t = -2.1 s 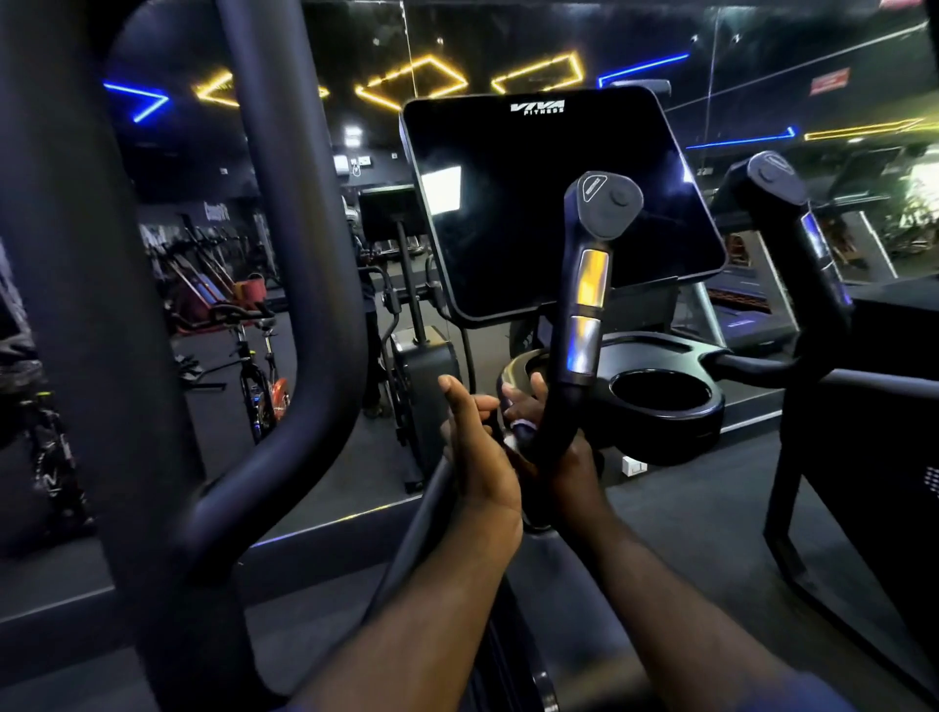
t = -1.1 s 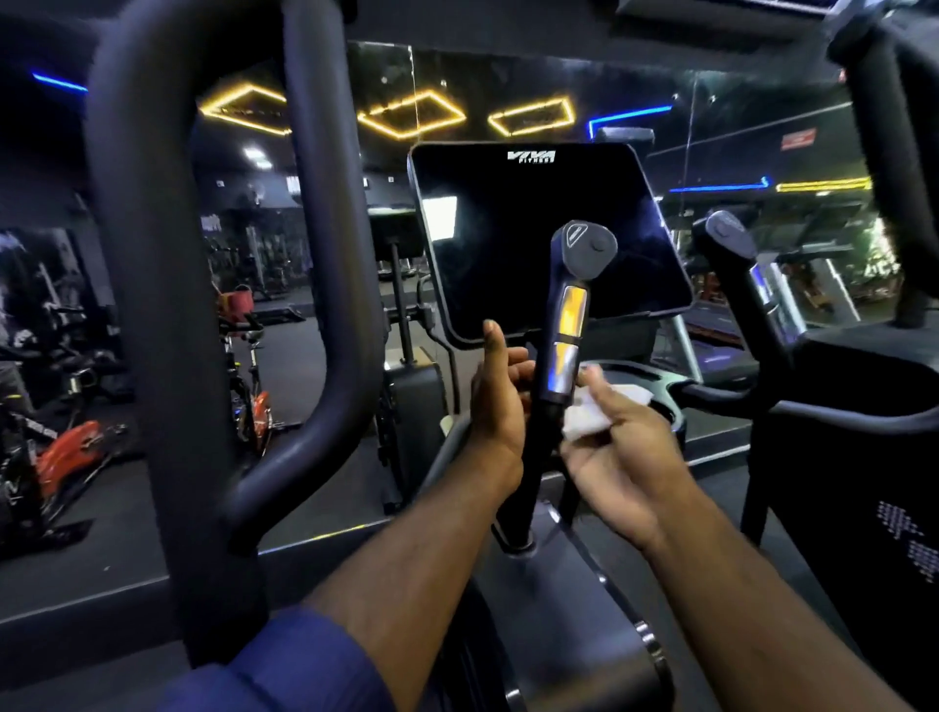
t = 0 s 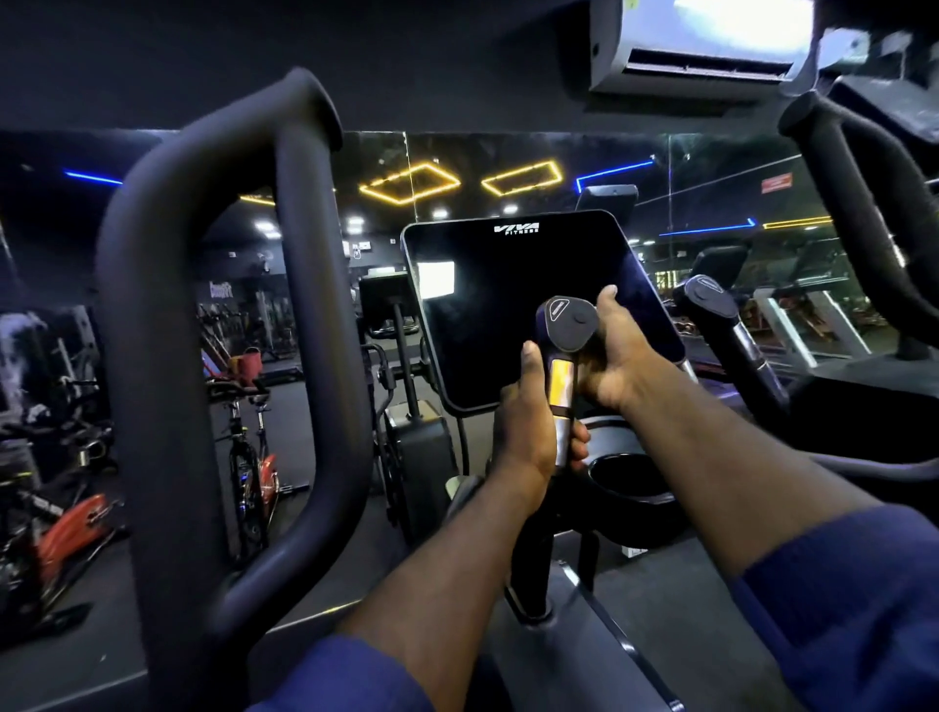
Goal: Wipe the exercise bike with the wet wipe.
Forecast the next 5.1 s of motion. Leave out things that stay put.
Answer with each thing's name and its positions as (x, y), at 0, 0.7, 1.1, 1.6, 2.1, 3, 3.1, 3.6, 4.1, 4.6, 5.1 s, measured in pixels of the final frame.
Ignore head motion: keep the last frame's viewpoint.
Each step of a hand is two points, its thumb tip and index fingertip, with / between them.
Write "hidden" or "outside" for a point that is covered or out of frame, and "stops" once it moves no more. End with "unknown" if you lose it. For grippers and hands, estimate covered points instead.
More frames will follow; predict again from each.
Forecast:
white wet wipe: hidden (602, 361) (613, 332) (365, 30) (213, 55) (209, 74) (218, 74) (235, 53) (222, 107) (267, 117) (271, 149)
left hand: (532, 345)/(585, 413) (533, 343)/(580, 406) (543, 336)/(532, 330) (268, 55)/(272, 46) (198, 64)/(229, 153) (178, 74)/(204, 135) (157, 55)/(211, 135) (148, 48)/(204, 127) (132, 34)/(205, 127) (137, 34)/(212, 137) (148, 42)/(203, 138)
right hand: (602, 283)/(536, 316) (614, 348)/(596, 347) (633, 309)/(617, 307) (365, 32)/(355, 19) (201, 38)/(246, 115) (255, 99)/(245, 71) (255, 133)/(238, 96) (264, 147)/(257, 108) (255, 171)/(224, 115) (292, 196)/(251, 163) (321, 189)/(272, 155)

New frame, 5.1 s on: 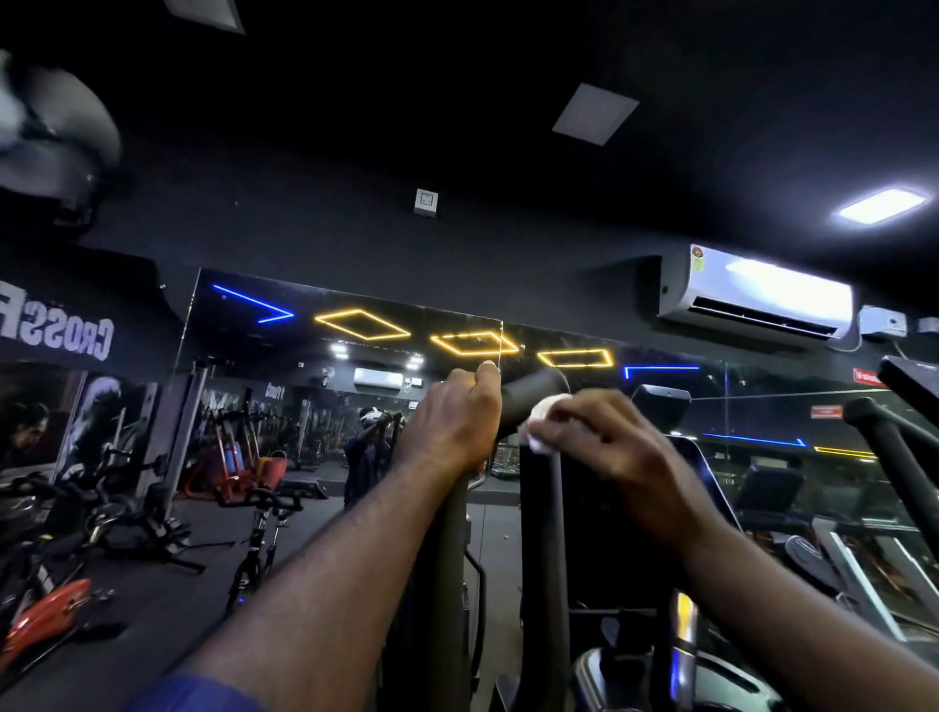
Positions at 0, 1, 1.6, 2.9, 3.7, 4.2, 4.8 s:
white wet wipe: (543, 420) (556, 384) (557, 375) (537, 442) (554, 470) (593, 428) (582, 448)
left hand: (495, 355)/(494, 398) (512, 376)/(508, 410) (512, 381)/(508, 411) (505, 380)/(488, 416) (524, 394)/(485, 424) (526, 396)/(488, 425) (514, 405)/(484, 426)
right hand: (569, 450)/(543, 424) (578, 415)/(555, 389) (561, 406)/(548, 385) (553, 466)/(539, 424) (574, 478)/(562, 467) (580, 448)/(578, 423) (565, 465)/(556, 467)

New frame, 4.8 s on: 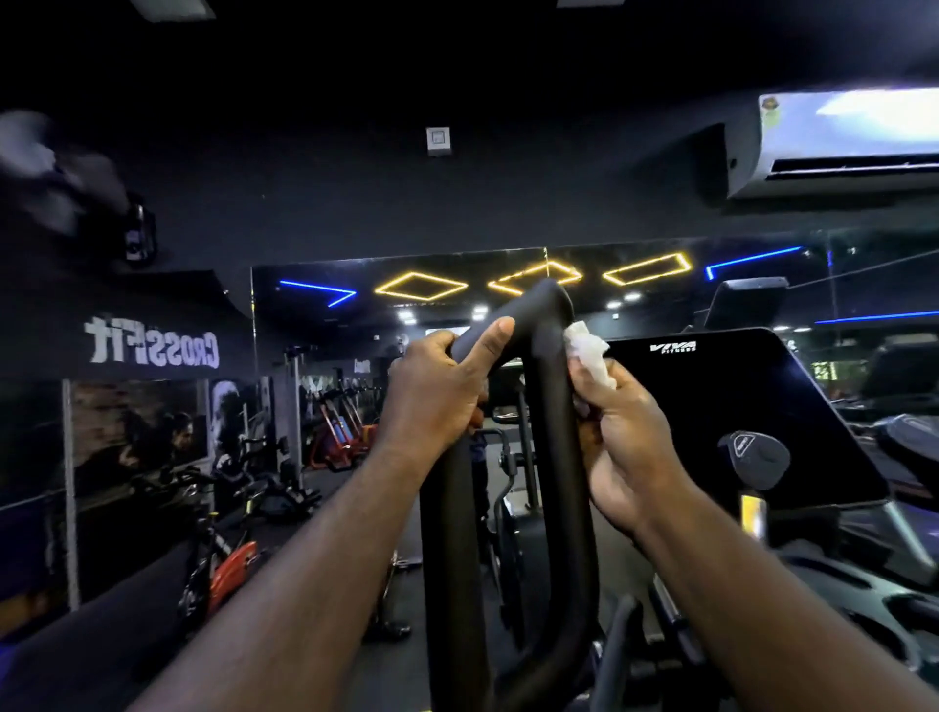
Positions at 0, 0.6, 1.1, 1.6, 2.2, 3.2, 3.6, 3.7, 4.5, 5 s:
white wet wipe: (588, 357) (589, 467) (542, 423) (557, 593) (574, 636) outside (537, 629) (536, 532) (574, 366) (419, 329)
left hand: (500, 325)/(483, 355) (480, 368)/(467, 389) (459, 387)/(461, 407) (447, 438)/(452, 461) (447, 457)/(456, 481) (492, 476)/(461, 486) (489, 477)/(458, 485) (488, 474)/(457, 483) (484, 462)/(462, 477) (342, 352)/(446, 373)
right hand: (573, 379)/(562, 382) (570, 456)/(545, 443) (572, 482)/(532, 427) (554, 670)/(528, 629) (511, 710)/(505, 647) (557, 677)/(530, 648) (588, 576)/(554, 563) (589, 497)/(557, 498) (580, 396)/(590, 338) (441, 372)/(416, 352)

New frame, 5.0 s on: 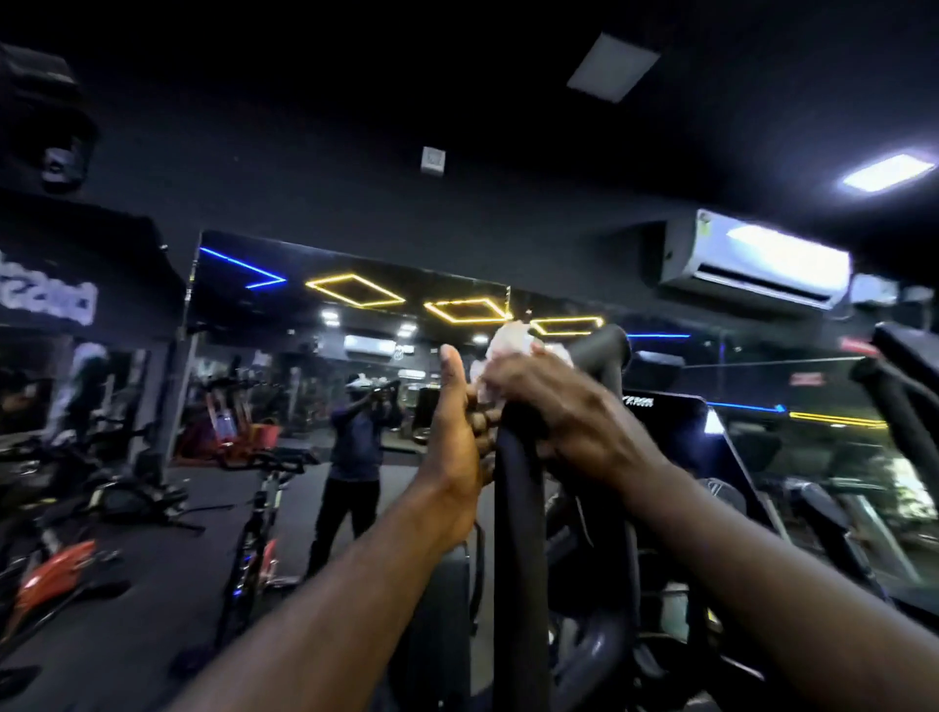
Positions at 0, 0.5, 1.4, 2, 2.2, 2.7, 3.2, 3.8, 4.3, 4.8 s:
white wet wipe: (514, 348) (529, 339) (506, 384) (505, 407) (515, 470) (574, 399) (467, 420) (527, 412) (531, 661) (499, 599)
left hand: (451, 354)/(516, 391) (449, 373)/(519, 402) (409, 439)/(500, 456) (426, 432)/(513, 453) (438, 410)/(518, 438) (469, 391)/(549, 426) (417, 425)/(500, 444) (380, 477)/(461, 496) (387, 542)/(475, 570) (430, 536)/(513, 579)
right hand: (529, 390)/(503, 367) (527, 315)/(536, 330) (474, 448)/(506, 454) (506, 471)/(494, 436) (529, 497)/(521, 455) (571, 422)/(544, 416) (482, 449)/(480, 436) (475, 506)/(504, 508) outside (508, 667)/(514, 590)

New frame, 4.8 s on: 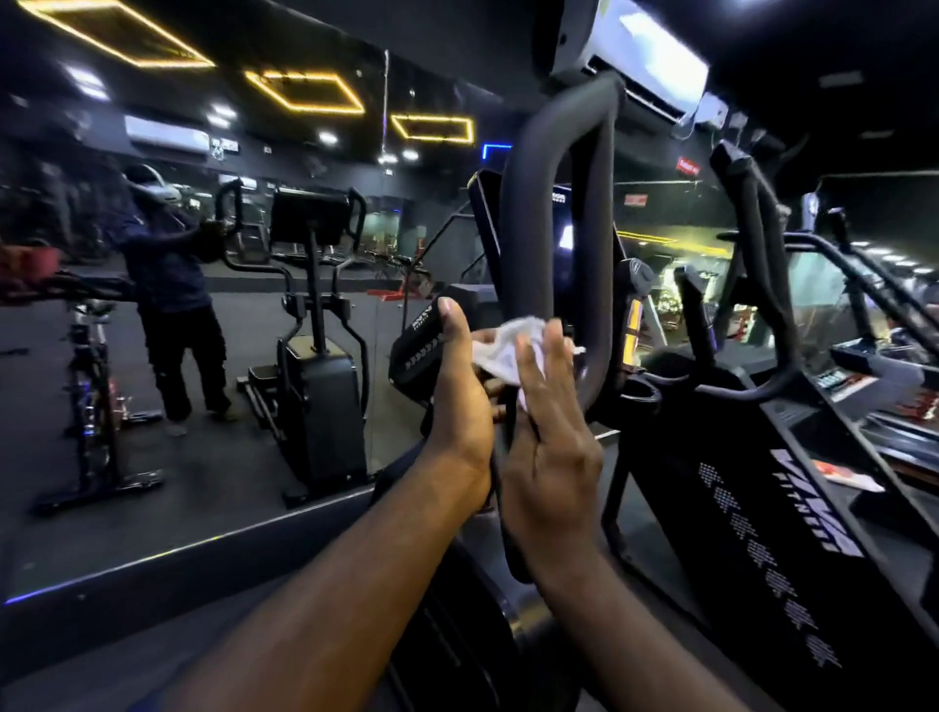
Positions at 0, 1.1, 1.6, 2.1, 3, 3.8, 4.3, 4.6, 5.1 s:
white wet wipe: (516, 351) (571, 463) (570, 452) (551, 476) (556, 547) (571, 558) (571, 573) (574, 522) (567, 554)
left hand: (446, 299)/(517, 337) (556, 383)/(538, 401) (543, 388)/(545, 410) (560, 395)/(543, 401) (474, 417)/(538, 467) (560, 480)/(549, 477) (560, 512)/(549, 495) (566, 518)/(558, 508) (562, 504)/(541, 501)
right hand: (528, 401)/(534, 340) (581, 486)/(561, 457) (552, 463)/(543, 481) (529, 503)/(506, 474) (517, 511)/(540, 513) (559, 542)/(542, 511) (548, 558)/(525, 535) (575, 534)/(561, 506) (577, 559)/(547, 500)

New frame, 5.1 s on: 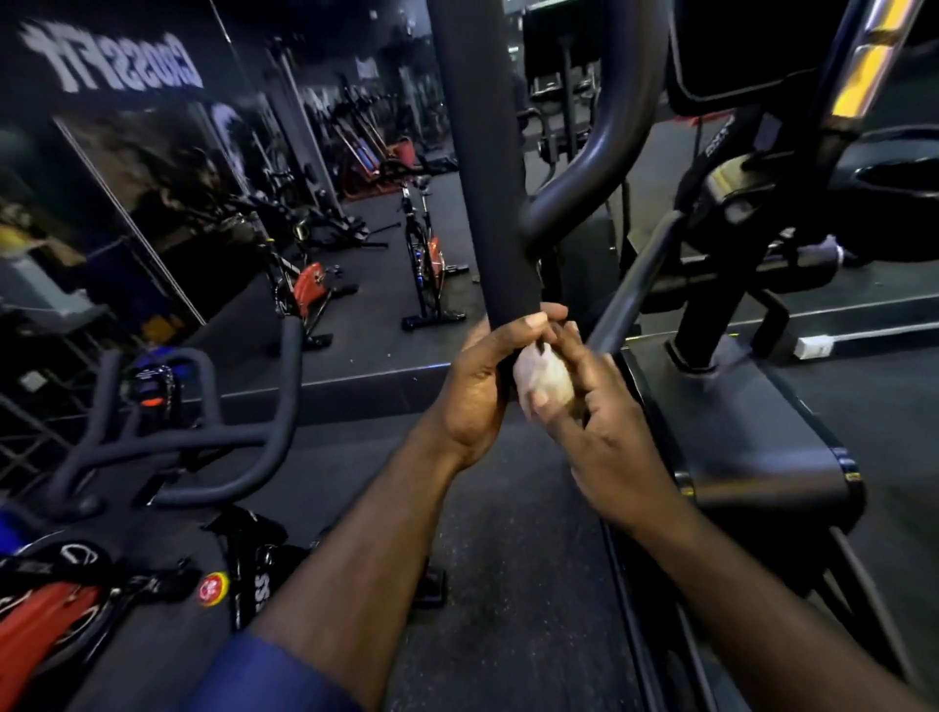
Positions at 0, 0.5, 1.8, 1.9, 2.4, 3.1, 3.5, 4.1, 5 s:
white wet wipe: (541, 379) (528, 367) (647, 269) (651, 268) (602, 369) (533, 341) (525, 304) (630, 79) outside
left hand: (543, 324)/(563, 326) (539, 329)/(548, 290) (625, 377)/(615, 368) (627, 376)/(619, 365) (577, 359)/(575, 361) (464, 190)/(548, 238) (452, 63)/(533, 123) (521, 22)/outside outside
right hand: (536, 383)/(546, 321) (492, 373)/(509, 390) (644, 272)/(640, 265) (646, 272)/(639, 263) (583, 362)/(577, 342) (492, 366)/(506, 351) (536, 278)/(521, 306) (664, 140)/(631, 91) outside

